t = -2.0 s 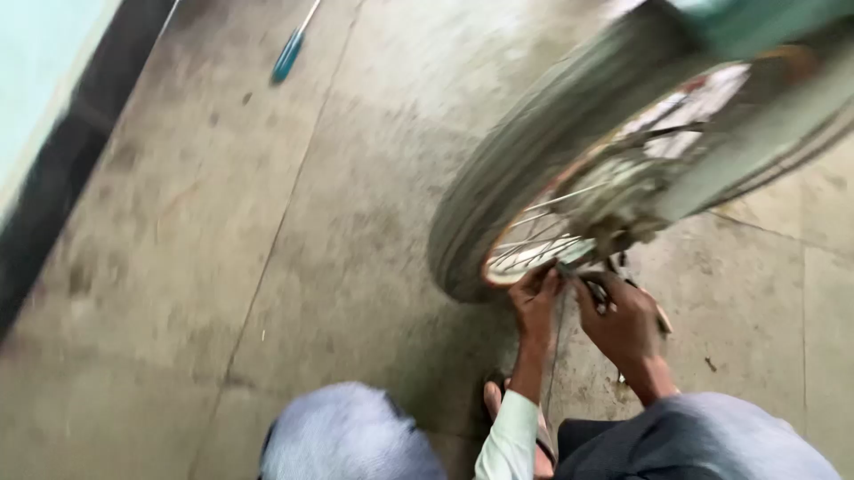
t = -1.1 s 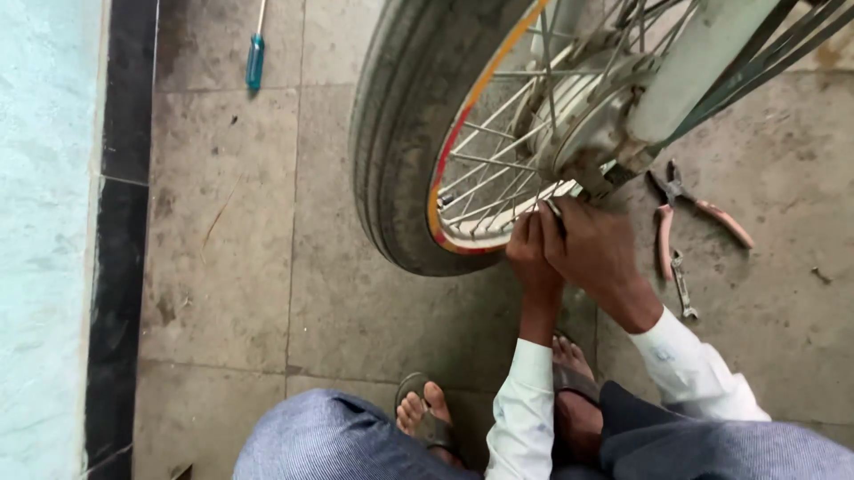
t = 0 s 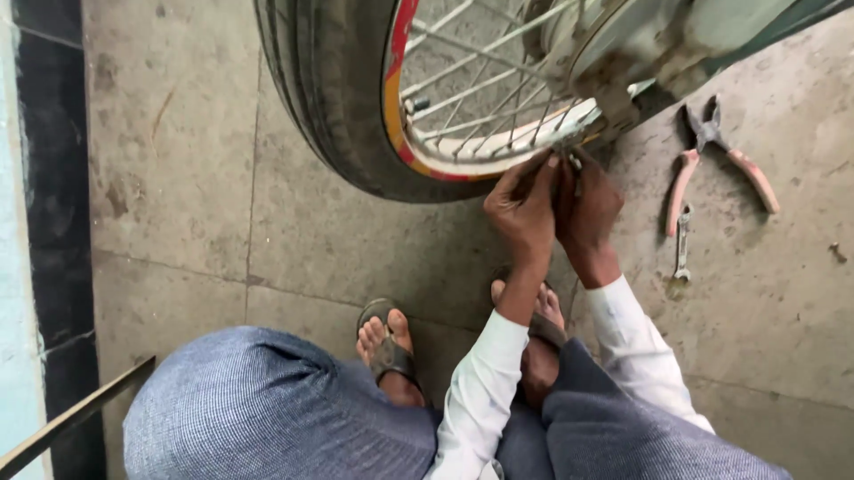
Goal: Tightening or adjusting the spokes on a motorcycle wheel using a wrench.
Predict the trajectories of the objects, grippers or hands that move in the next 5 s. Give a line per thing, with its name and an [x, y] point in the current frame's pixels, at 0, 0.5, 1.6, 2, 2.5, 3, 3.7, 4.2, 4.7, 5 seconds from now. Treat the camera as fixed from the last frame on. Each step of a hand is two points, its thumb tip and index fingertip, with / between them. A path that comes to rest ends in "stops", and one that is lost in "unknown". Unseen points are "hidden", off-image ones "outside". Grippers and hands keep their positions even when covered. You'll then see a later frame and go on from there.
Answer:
larger steel open-end wrench: [575, 171] [569, 156] [565, 156] [568, 155] [605, 171] [573, 231] stops
left hand: [551, 162]/[545, 150] [553, 163]/[554, 153] [542, 158]/[537, 145] [577, 146]/[577, 133] [596, 159]/[591, 118] [594, 141]/[580, 129] [589, 140]/[586, 142] [602, 115]/[609, 130] [596, 132]/[588, 113] [600, 102]/[613, 119]
right hand: [565, 163]/[573, 148] [565, 164]/[563, 137] [552, 164]/[558, 161] [579, 167]/[594, 162] [626, 190]/[624, 169] [607, 193]/[610, 169] [616, 133]/[595, 122] [622, 112]/[599, 104] [638, 117]/[617, 106] [619, 100]/[606, 102]

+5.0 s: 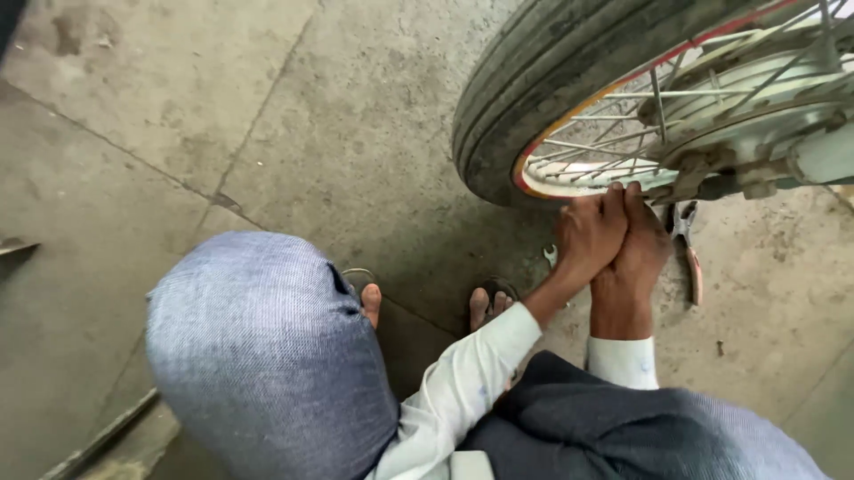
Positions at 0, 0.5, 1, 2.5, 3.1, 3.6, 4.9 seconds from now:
larger steel open-end wrench: [554, 261] [554, 261] [554, 261] [554, 261] [588, 235] [625, 207] [603, 222]
left hand: [622, 183]/[620, 200] [621, 185]/[617, 199] [622, 206]/[619, 192] [602, 192]/[613, 173] [605, 206]/[604, 193] [616, 203]/[618, 189] [620, 204]/[617, 188]
right hand: [637, 187]/[625, 185] [647, 197]/[635, 175] [637, 207]/[627, 191] [627, 196]/[620, 197] [558, 268]/[574, 273] [619, 208]/[624, 205] [615, 242]/[638, 221]

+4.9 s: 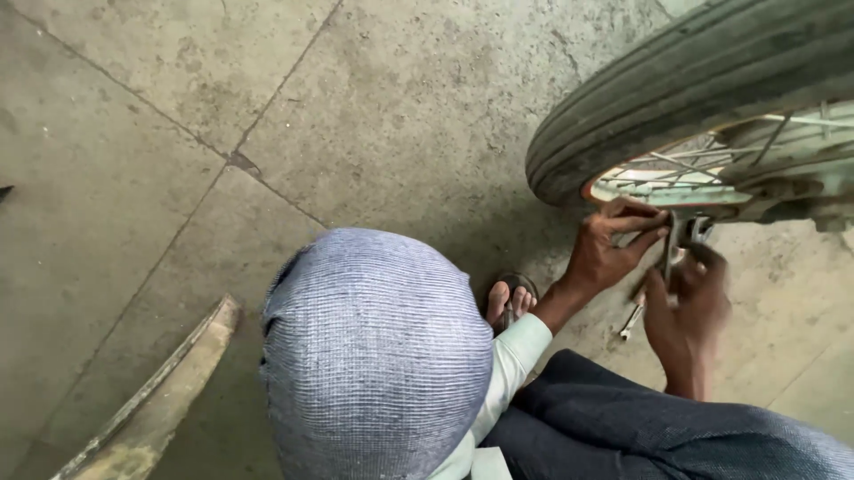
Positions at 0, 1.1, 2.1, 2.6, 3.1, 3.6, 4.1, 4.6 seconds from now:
larger steel open-end wrench: [670, 253] [715, 233] [671, 239] [689, 226] [684, 253] [749, 221] [778, 240] [679, 289]
left hand: [666, 232]/[667, 216] [662, 232]/[662, 216] [662, 238]/[672, 220] [668, 243]/[674, 224] [666, 243]/[672, 228] [670, 241]/[673, 224] [676, 253]/[678, 229] [668, 255]/[678, 239]
right hand: [660, 269]/[683, 251] [733, 238]/[732, 241] [640, 246]/[665, 228] [655, 231]/[673, 215] [661, 247]/[665, 237] [709, 207]/[714, 211] [739, 229]/[752, 234] [655, 301]/[665, 297]

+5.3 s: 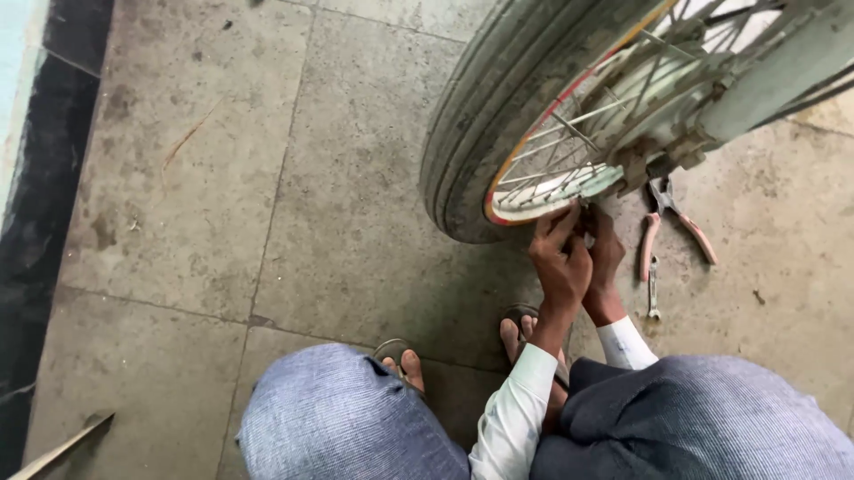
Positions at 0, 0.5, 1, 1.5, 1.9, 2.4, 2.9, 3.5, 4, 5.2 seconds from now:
larger steel open-end wrench: [586, 216] [588, 212] [604, 208] [594, 168] [605, 184] [608, 233] [599, 197] [602, 193] [612, 226] [614, 232]
left hand: [567, 228]/[575, 201] [568, 235]/[576, 200] [575, 227]/[581, 205] [573, 224]/[579, 196] [577, 227]/[578, 195] [577, 233]/[578, 198] [582, 235]/[584, 196] [587, 234]/[589, 194] [592, 226]/[594, 195] [601, 234]/[606, 205]
right hand: [575, 228]/[589, 203] [579, 224]/[593, 208] [589, 221]/[601, 208] [585, 157]/[591, 164] [604, 178]/[616, 194] [615, 242]/[623, 242] [591, 211]/[592, 186] [589, 211]/[592, 180] [619, 248]/[621, 228] [606, 250]/[617, 229]

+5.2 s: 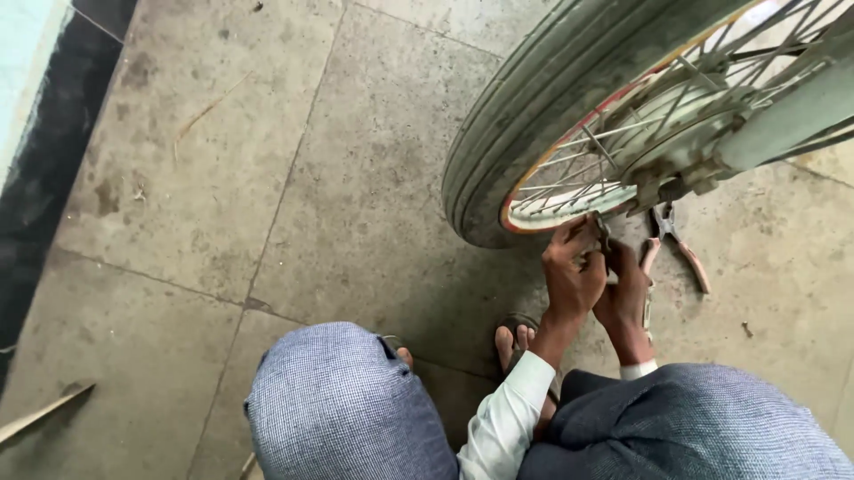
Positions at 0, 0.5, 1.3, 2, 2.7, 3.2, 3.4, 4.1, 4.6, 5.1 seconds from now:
larger steel open-end wrench: [604, 244] [597, 229] [578, 228] [610, 203] [626, 239] [594, 238] [593, 228] [601, 208] [598, 206] [592, 212]
left hand: [592, 244]/[598, 217] [587, 245]/[594, 213] [570, 250]/[577, 214] [584, 244]/[588, 217] [590, 249]/[600, 214] [592, 250]/[594, 215] [580, 250]/[583, 213] [589, 247]/[581, 210] [596, 244]/[579, 204] [584, 231]/[576, 207]
right hand: [595, 261]/[607, 241] [589, 236]/[594, 220] [582, 251]/[586, 245] [592, 198]/[606, 193] [627, 252]/[634, 254] [586, 245]/[596, 232] [580, 234]/[593, 224] [582, 212]/[588, 205] [573, 221]/[579, 221] [581, 214]/[597, 222]

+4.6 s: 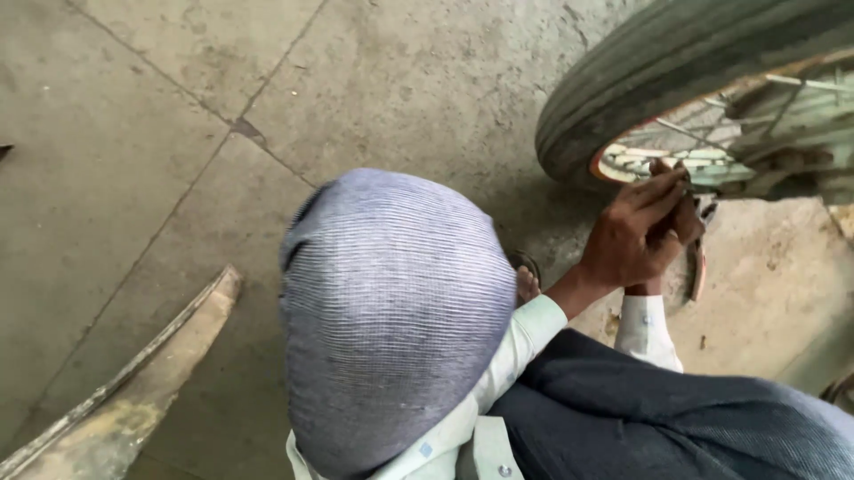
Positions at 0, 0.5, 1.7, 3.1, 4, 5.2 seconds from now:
larger steel open-end wrench: [689, 193] [676, 197] [680, 279] hidden [684, 187] [703, 192]
left hand: [674, 231]/[680, 182] [664, 213]/[664, 185] [669, 193]/[668, 181] [664, 201]/[668, 179] [670, 213]/[674, 183] [684, 215]/[695, 189]
right hand: [653, 199]/[655, 201] [666, 195]/[670, 210] [726, 285]/[711, 289] [618, 224]/[628, 204] [675, 191]/[686, 167] [680, 191]/[681, 203]

